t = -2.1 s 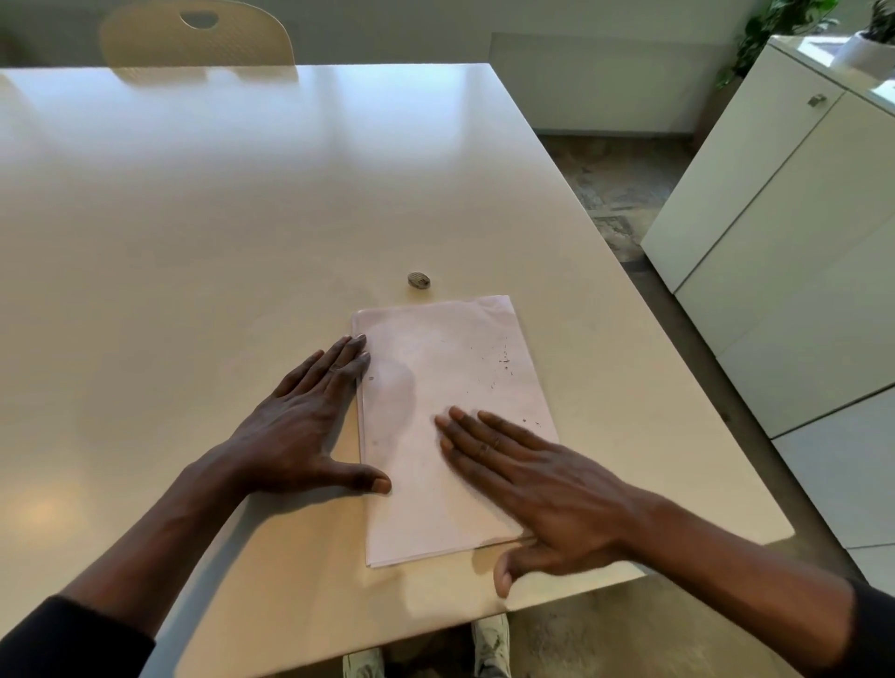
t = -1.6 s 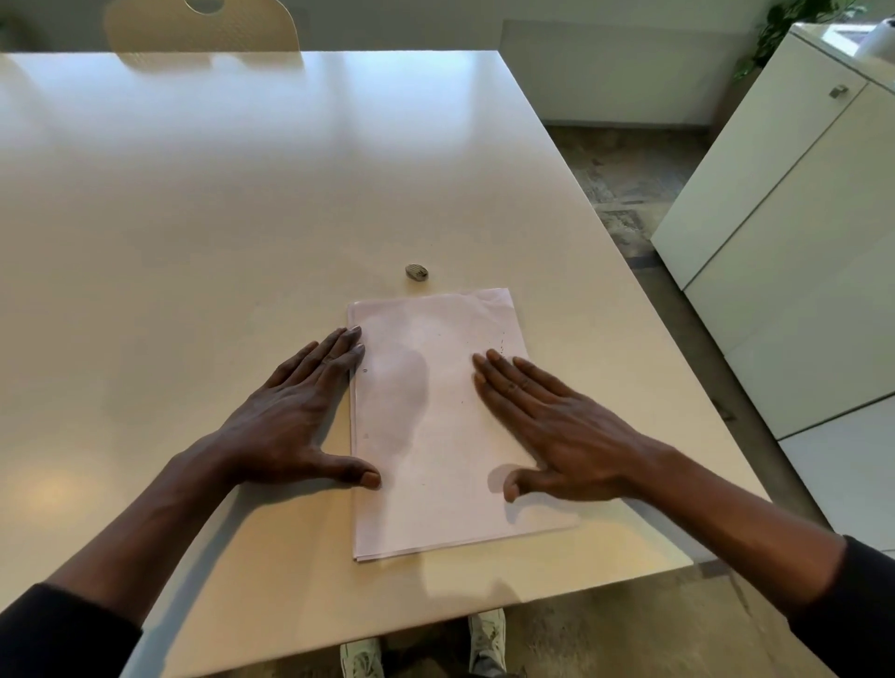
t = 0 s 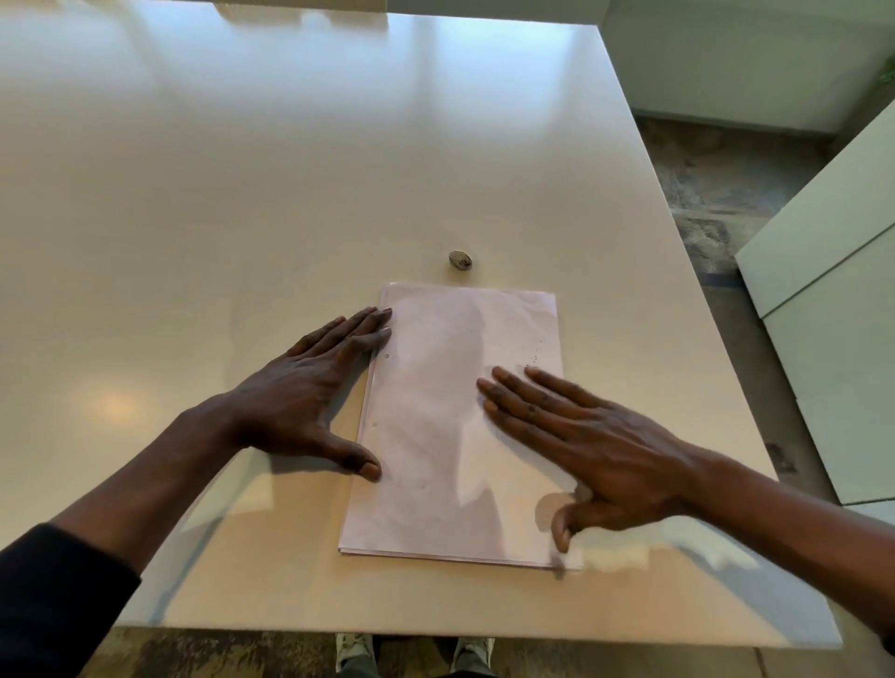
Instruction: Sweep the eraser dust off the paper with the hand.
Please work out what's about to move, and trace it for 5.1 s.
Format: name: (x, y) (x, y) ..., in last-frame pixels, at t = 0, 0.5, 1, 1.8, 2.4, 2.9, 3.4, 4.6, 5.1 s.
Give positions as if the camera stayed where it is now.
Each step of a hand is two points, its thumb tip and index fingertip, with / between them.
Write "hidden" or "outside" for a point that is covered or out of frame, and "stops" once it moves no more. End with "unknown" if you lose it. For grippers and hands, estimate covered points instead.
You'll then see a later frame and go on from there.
right hand: (540, 520)/(496, 397) (506, 476)/(518, 358) (458, 480)/(497, 368) (482, 412)/(538, 338) (448, 427)/(502, 346) (430, 474)/(482, 364) (517, 422)/(586, 340) (423, 430)/(469, 336) (434, 470)/(485, 358)

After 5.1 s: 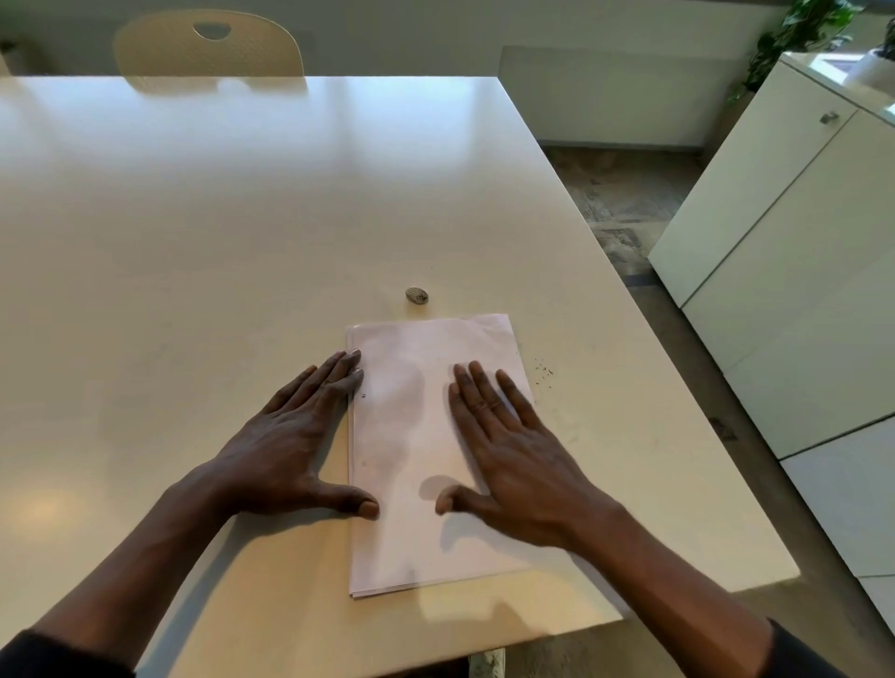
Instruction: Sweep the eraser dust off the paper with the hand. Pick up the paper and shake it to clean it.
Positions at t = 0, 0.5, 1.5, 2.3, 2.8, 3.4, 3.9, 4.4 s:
stack of white paper: (446, 446) (446, 446) (442, 444) (447, 392) (431, 312) stops
left hand: (380, 504)/(362, 353) (379, 505)/(361, 354) (397, 344)/(335, 374) (372, 344)/(357, 338) (339, 321)/(293, 311) (357, 362)/(318, 325) (352, 365)/(315, 324) (349, 371)/(319, 326)
right hand: (431, 495)/(458, 381) (497, 428)/(534, 349) (487, 467)/(499, 437) (512, 368)/(568, 305) (487, 340)/(508, 310) (468, 374)/(486, 347) (470, 372)/(489, 343) (460, 385)/(479, 365)

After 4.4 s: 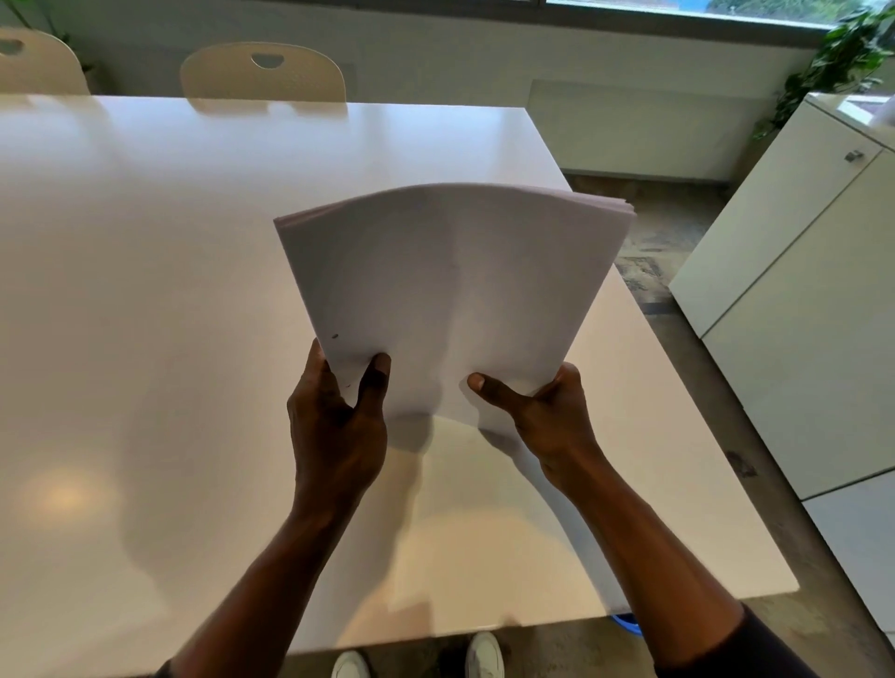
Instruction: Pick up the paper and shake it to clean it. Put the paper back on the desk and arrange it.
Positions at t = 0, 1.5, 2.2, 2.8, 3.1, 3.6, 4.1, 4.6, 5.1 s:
stack of white paper: (447, 310) (427, 434) stops
left hand: (375, 357)/(351, 315) (372, 421)/(334, 395) (423, 430)/(379, 385) (458, 441)/(420, 407) stops
right hand: (474, 379)/(492, 361) (453, 444)/(517, 372) (460, 429)/(501, 376) (534, 439)/(557, 369) (501, 448)/(518, 370) (548, 394)/(576, 343) (543, 390)/(571, 347) (516, 399)/(532, 351) (506, 401)/(524, 351)

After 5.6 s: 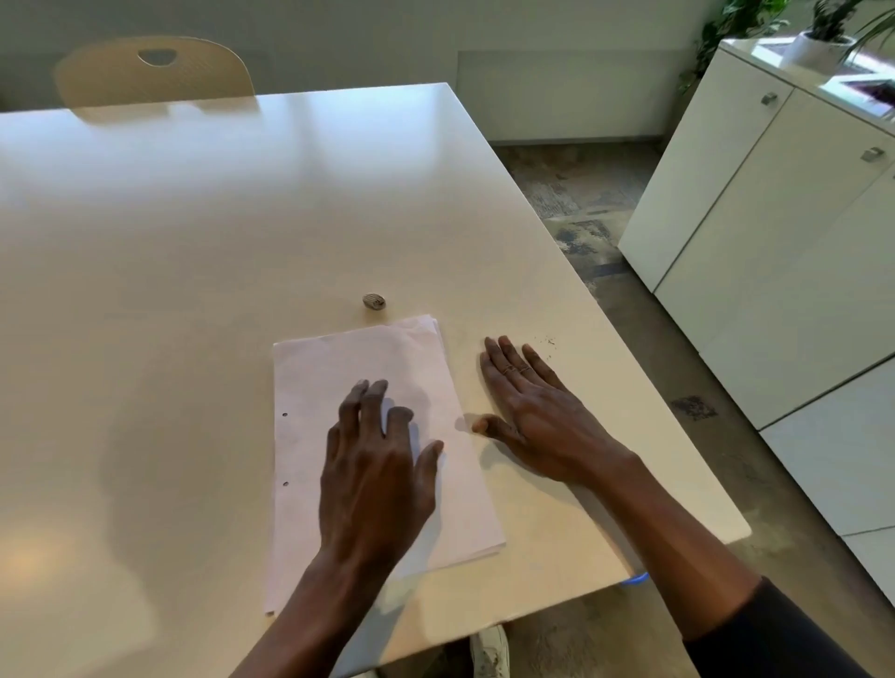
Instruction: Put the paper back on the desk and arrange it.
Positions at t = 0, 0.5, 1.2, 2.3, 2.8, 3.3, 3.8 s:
left hand: (434, 458)/(402, 426) (528, 466)/(499, 419) (537, 459)/(500, 411) (537, 464)/(502, 417) (536, 466)/(501, 419) (582, 466)/(539, 414) (591, 463)/(554, 402)
right hand: (474, 415)/(485, 350) (531, 396)/(530, 339) (513, 393)/(498, 344) (534, 387)/(532, 331) (565, 389)/(565, 325) (583, 387)/(576, 324) (573, 360)/(560, 310)

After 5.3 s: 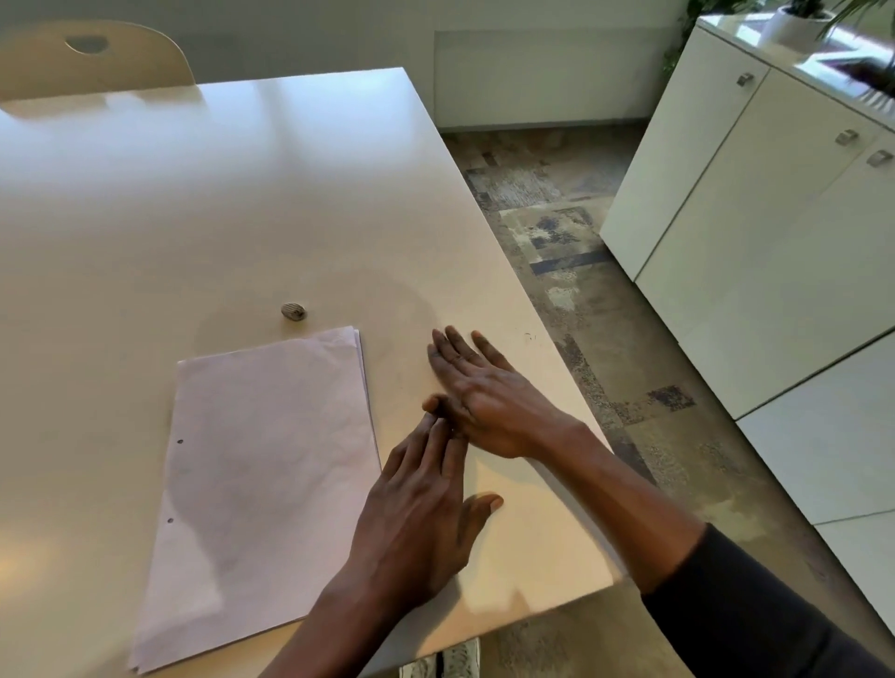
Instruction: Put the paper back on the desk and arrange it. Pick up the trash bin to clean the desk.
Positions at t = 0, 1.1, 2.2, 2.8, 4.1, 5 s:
blue plastic trash bin: (605, 565) (605, 565) (605, 565) (605, 565) (595, 542) (612, 530)
left hand: (502, 486)/(468, 411) (498, 491)/(462, 429) (770, 483)/(717, 455) (869, 561)/(830, 560) (581, 549)/(562, 537) (584, 547)/(580, 541)
right hand: (435, 391)/(431, 340) (479, 358)/(495, 312) (772, 449)/(765, 440) (875, 519)/(867, 513) (625, 555)/(642, 536) (644, 551)/(654, 540)

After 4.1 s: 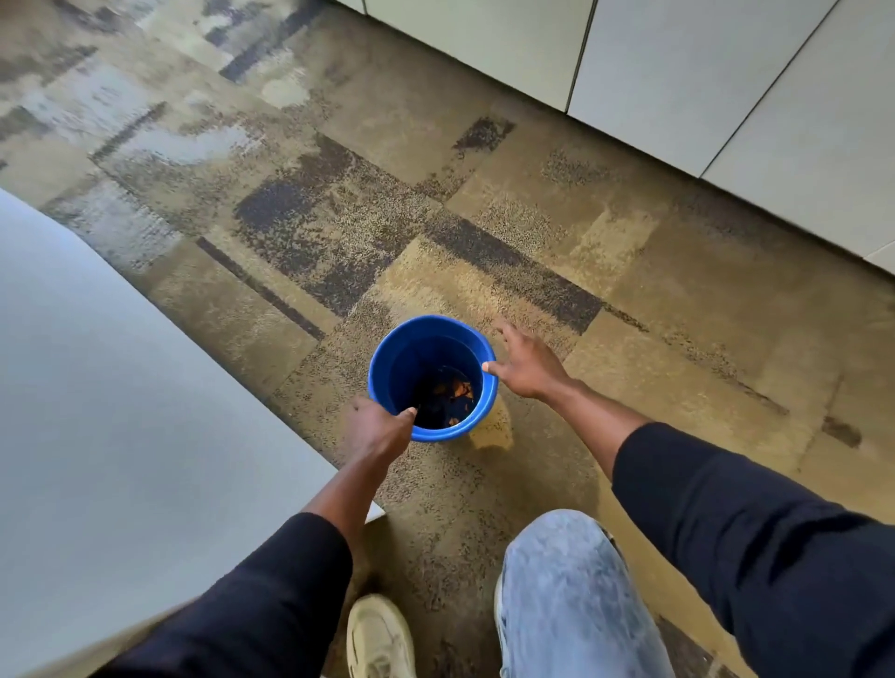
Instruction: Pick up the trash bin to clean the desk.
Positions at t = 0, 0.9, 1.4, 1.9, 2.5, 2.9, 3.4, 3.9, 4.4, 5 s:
blue plastic trash bin: (432, 379) (431, 346) (405, 211) hidden hidden hidden hidden hidden hidden hidden
left hand: (415, 405)/(383, 407) (399, 404)/(386, 398) (295, 308)/(266, 289) unknown
right hand: (485, 366)/(497, 320) (495, 340)/(504, 314) (532, 178)/(550, 143) unknown

